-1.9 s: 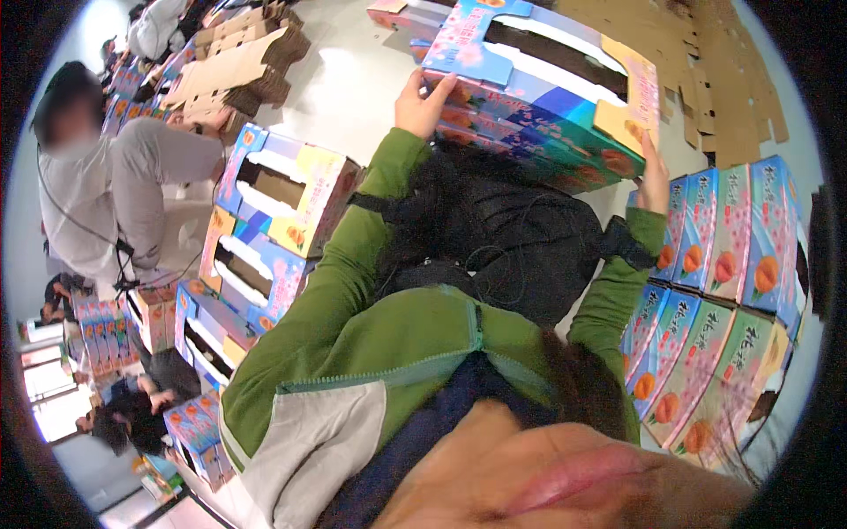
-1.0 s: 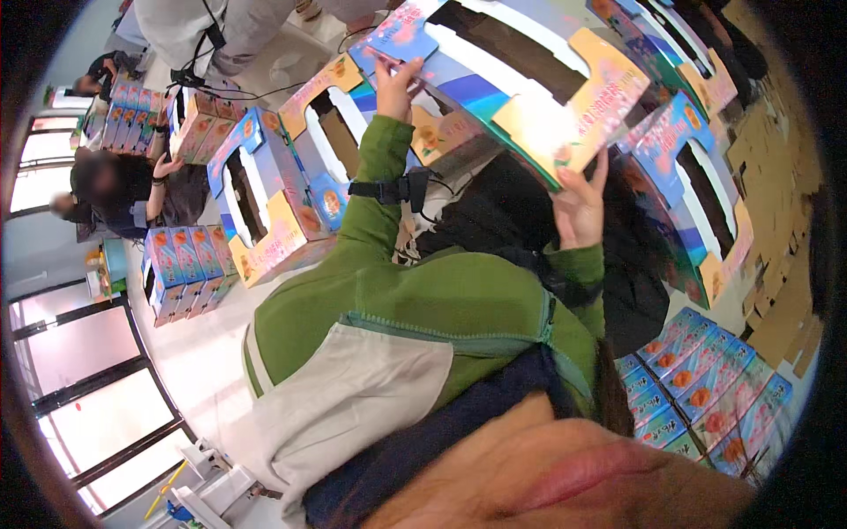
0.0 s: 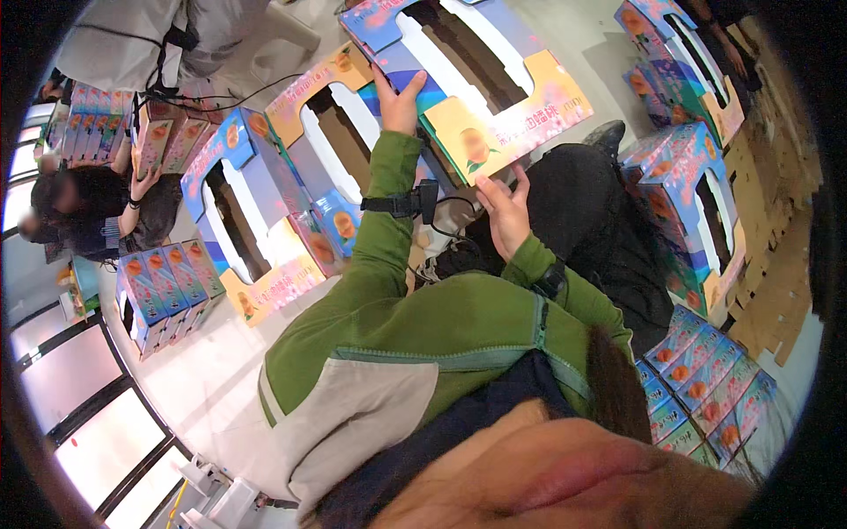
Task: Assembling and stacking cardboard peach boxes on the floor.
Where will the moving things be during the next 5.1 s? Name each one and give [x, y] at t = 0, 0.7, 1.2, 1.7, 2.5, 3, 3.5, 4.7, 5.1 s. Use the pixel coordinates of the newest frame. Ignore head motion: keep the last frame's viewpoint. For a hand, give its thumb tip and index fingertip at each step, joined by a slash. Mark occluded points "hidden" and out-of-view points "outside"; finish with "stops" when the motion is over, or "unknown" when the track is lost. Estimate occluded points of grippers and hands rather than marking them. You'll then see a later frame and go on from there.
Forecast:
pink and lavender peach box: hidden [719, 95] [719, 95] [699, 61] [697, 52] [606, 35] [540, 44] [536, 55] [542, 53]
left hand: [423, 74]/[384, 56] [408, 76]/[375, 57] [503, 98]/[479, 44] [642, 205]/[659, 171] [608, 194]/[617, 165] [569, 156]/[575, 128] [507, 160]/[507, 104] [509, 163]/[507, 107] [508, 161]/[501, 113]
right hand: [483, 182]/[511, 167] [471, 186]/[502, 164] [625, 168]/[618, 155] [698, 114]/[711, 91] [698, 93]/[714, 59] [613, 47]/[643, 29] [525, 78]/[558, 63] [583, 79]/[601, 84] [622, 63]/[628, 64]

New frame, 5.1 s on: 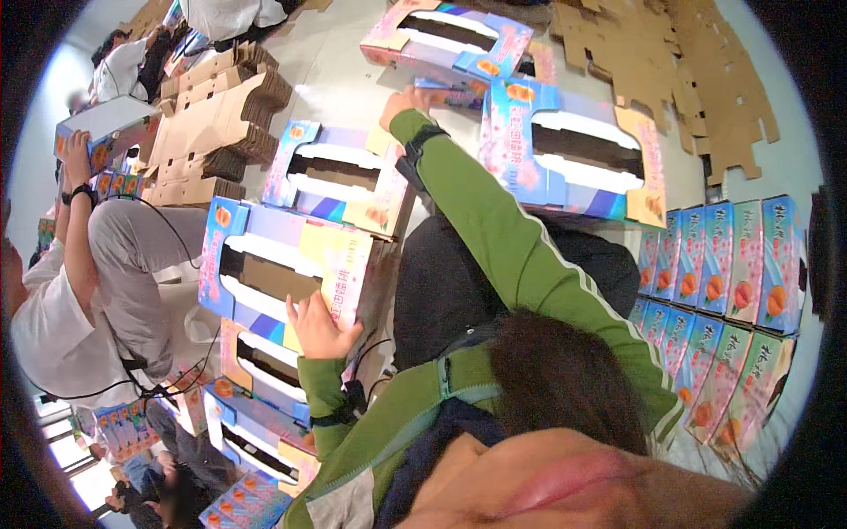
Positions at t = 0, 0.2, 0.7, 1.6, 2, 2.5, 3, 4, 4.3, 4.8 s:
pink and lavender peach box: [447, 40] [447, 40] [431, 39] [385, 26] [411, 83] [575, 134] [585, 156] [592, 162] [598, 143] [591, 135]
left hand: [359, 321]/[325, 295] [359, 321]/[324, 295] [357, 323]/[326, 296] [359, 323]/[321, 291] [360, 322]/[323, 290] [356, 315]/[317, 281] [432, 278]/[398, 238] [510, 183]/[486, 158] [489, 199]/[478, 157] [445, 129]/[444, 103]
right hand: [392, 113]/[401, 103] [416, 62]/[424, 57] [463, 63]/[463, 39] [396, 75]/[394, 31] [457, 105]/[436, 19] [632, 199]/[640, 133] [629, 203]/[637, 148] [669, 220]/[668, 204] [687, 233]/[676, 208] [718, 237]/[700, 215]

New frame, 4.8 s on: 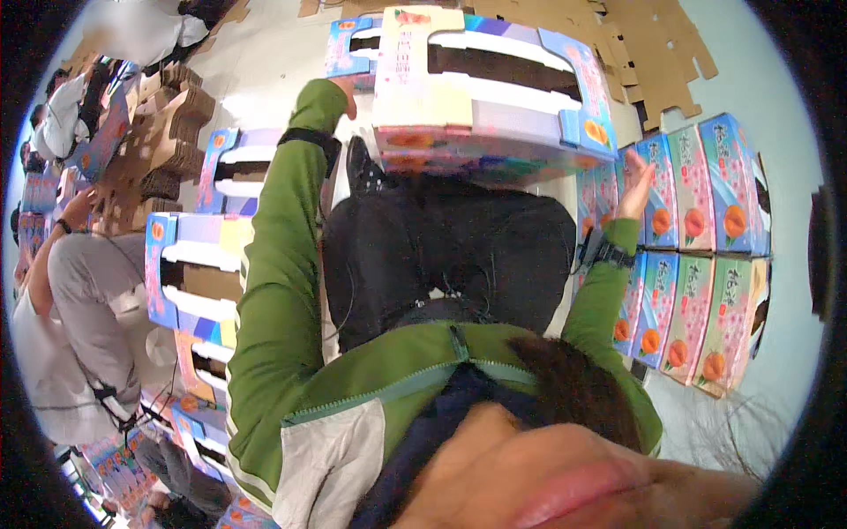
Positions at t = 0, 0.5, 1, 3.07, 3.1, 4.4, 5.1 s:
blue and yellow peach box: [199, 278] [199, 278] [199, 278] [199, 278] [199, 278] [199, 278] [216, 275]
blue and green peach box: [357, 48] [380, 46] [375, 47] [543, 88] [539, 89] [507, 115] [507, 115]
left hand: [350, 111]/[349, 87] [374, 85]/[384, 44] [365, 82]/[372, 52] [482, 107]/[509, 30] [484, 110]/[509, 31] [376, 124]/[369, 105] [292, 317]/[244, 300]
right hand: [654, 168]/[631, 151] [612, 198]/[600, 189] [607, 198]/[595, 191] [645, 143]/[633, 120] [644, 143]/[633, 120] [651, 166]/[647, 148] [288, 249]/[292, 206]

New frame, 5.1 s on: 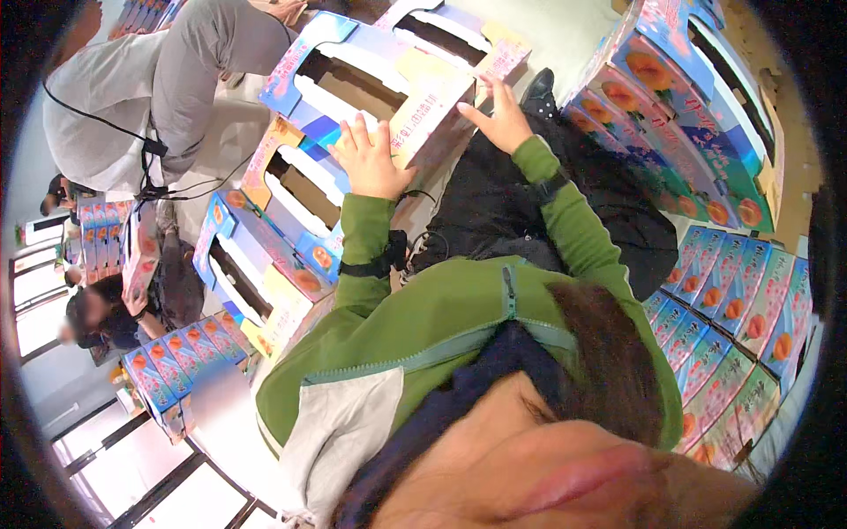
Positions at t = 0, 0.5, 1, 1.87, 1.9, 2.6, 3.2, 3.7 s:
blue and yellow peach box: [364, 90] [383, 107] [627, 35] [753, 108] [753, 106] [743, 111] [735, 124] [730, 105]
left hand: [415, 167]/[383, 123] [454, 178]/[417, 145] [457, 80]/[351, 6] [662, 29]/outside [662, 29]/outside [662, 43]/[653, 10] [656, 61]/[638, 6] [439, 161]/[406, 118]
right hand: [462, 105]/[485, 76] [473, 113]/[485, 104] [785, 140]/[757, 97] unknown

